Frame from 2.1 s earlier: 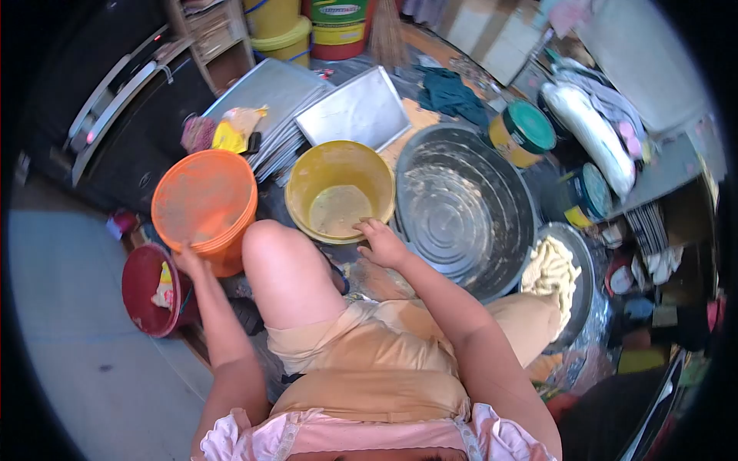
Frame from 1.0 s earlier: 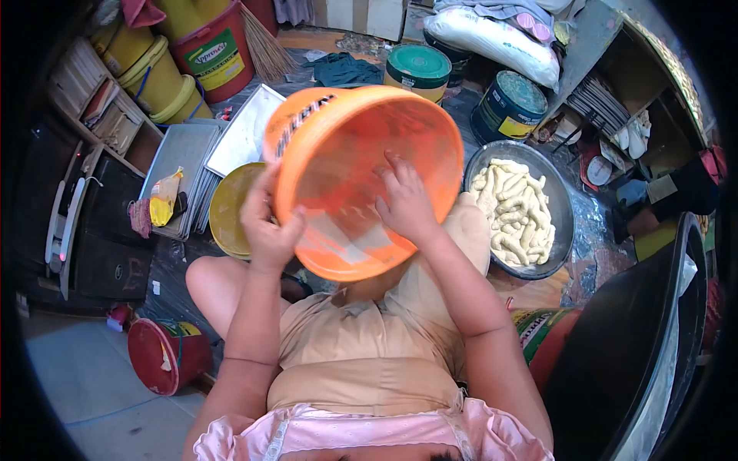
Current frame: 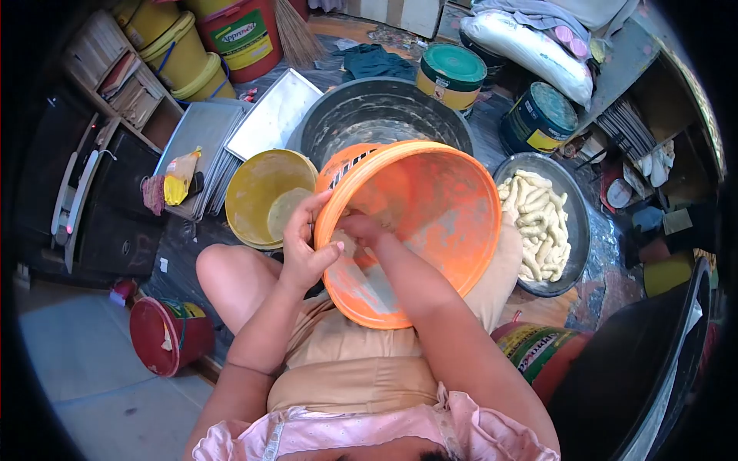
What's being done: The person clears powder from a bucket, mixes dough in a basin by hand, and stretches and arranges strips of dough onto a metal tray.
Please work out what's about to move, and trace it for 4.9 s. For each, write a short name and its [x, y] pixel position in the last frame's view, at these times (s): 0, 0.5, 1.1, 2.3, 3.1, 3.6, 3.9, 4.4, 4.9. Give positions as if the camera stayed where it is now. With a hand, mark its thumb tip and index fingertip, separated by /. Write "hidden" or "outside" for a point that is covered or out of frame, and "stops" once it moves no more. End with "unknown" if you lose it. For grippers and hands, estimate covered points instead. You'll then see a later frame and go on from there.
orange plastic bucket: [405, 229] [406, 235] [410, 241] [412, 244] stops
left hand: [342, 244]/[330, 191] [339, 247]/[327, 195] [346, 259]/[332, 206] [349, 257]/[334, 205] stops
right hand: [329, 222]/[325, 212] [350, 182]/[352, 178] [371, 253]/[365, 244] [394, 204]/[386, 193] [395, 214]/[389, 206] [375, 258]/[374, 250] [372, 243]/[369, 238] [394, 209]/[385, 207] [364, 256]/[360, 249]

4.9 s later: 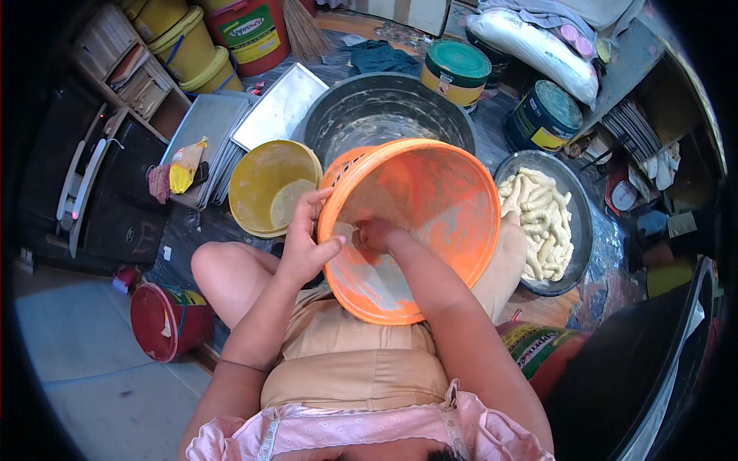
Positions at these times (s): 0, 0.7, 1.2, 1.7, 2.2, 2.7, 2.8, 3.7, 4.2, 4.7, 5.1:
orange plastic bucket: [408, 229] [408, 231] [410, 235] [406, 234] [411, 237] [404, 229] [405, 227] [392, 227] [376, 231] stops
left hand: [342, 238]/[330, 190] [340, 240]/[329, 192] [341, 243]/[332, 195] [338, 246]/[327, 199] [345, 249]/[334, 198] [339, 250]/[329, 194] [342, 248]/[329, 196] [353, 245]/[335, 193] [328, 249]/[310, 202] [318, 247]/[301, 198] unknown
right hand: [363, 246]/[359, 240] [375, 211]/[375, 207] [360, 261]/[357, 256] [392, 192]/[392, 194] [345, 255]/[347, 246] [347, 185]/[354, 177] [349, 174]/[357, 167] [351, 255]/[347, 245] [360, 196]/[357, 192] [352, 193]/[350, 190] [354, 195]/[352, 195]

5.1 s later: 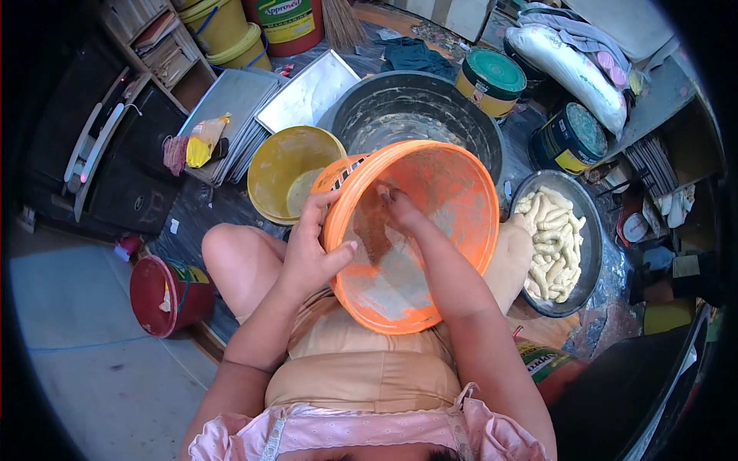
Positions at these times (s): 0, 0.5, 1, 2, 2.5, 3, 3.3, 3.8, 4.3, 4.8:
orange plastic bucket: [408, 236] [408, 236] [403, 237] [400, 236] [399, 236] [402, 235] [404, 236] [395, 232] [375, 227] [371, 235]
right hand: [379, 193]/[377, 192] [380, 211]/[380, 207] [363, 233]/[357, 227] [342, 260]/[334, 250] [347, 223]/[342, 214] [371, 258]/[360, 240] [365, 233]/[370, 210] [330, 181]/[333, 169] [351, 257]/[337, 243] [324, 241]/[336, 213]

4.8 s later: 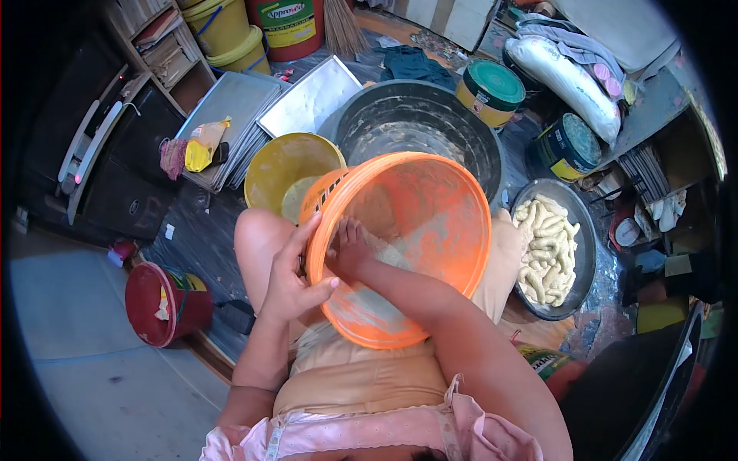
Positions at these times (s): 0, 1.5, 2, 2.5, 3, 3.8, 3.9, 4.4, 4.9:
orange plastic bucket: [397, 245] [399, 253] [396, 256] [397, 259] [398, 258] [401, 258] stops
clump of dough scraps: hidden hidden [426, 130] [385, 131] stops
right hand: [330, 250]/[342, 221] [374, 235]/[373, 225] [353, 273]/[355, 262] [337, 241]/[340, 231] [380, 238]/[377, 223] [364, 261]/[358, 249] [362, 242]/[357, 234] [378, 254]/[371, 248] [378, 221]/[372, 219]

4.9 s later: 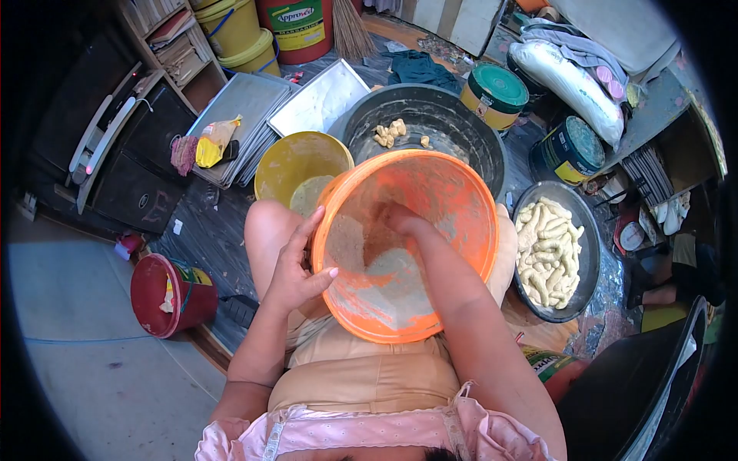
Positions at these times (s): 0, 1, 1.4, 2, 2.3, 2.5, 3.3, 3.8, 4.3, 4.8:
orange plastic bucket: [405, 244] [405, 245] [405, 245] [407, 247] [413, 247] [421, 239] [551, 207] [547, 206] stops
right hand: [382, 217]/[376, 216] [354, 259]/[347, 256] [344, 236]/[342, 224] [382, 230]/[389, 219] [343, 273]/[342, 267] [355, 250]/[348, 238] [607, 224]/[605, 220] [612, 249]/[612, 244] [616, 220]/[616, 213] [448, 211]/[447, 199]

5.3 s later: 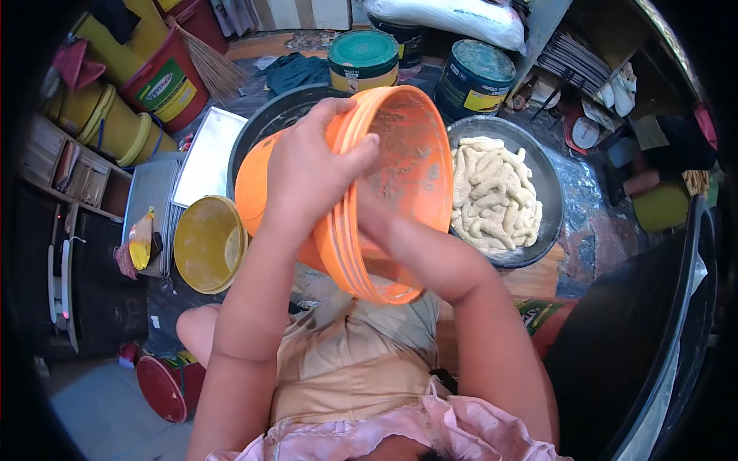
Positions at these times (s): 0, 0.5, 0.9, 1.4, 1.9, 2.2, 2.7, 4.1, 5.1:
orange plastic bucket: [352, 194] [375, 184] [381, 182] [388, 181] [385, 174] [371, 169] [363, 169] [365, 177] [370, 190]
left hand: [371, 140]/[347, 109] [377, 139]/[356, 107] [371, 140]/[352, 110] [406, 140]/[381, 108] [464, 178]/[449, 126] [431, 137]/[405, 100] [421, 131]/[393, 99] [317, 119]/[321, 102] [353, 185]/[352, 120]
right hand: [341, 166]/[315, 173] [537, 166]/[533, 167] [541, 191]/[538, 191] [427, 188]/[408, 180] [356, 195]/[355, 183] [346, 181]/[336, 180] [541, 172]/[541, 170] [494, 160]/[502, 153] [291, 229]/[289, 208]

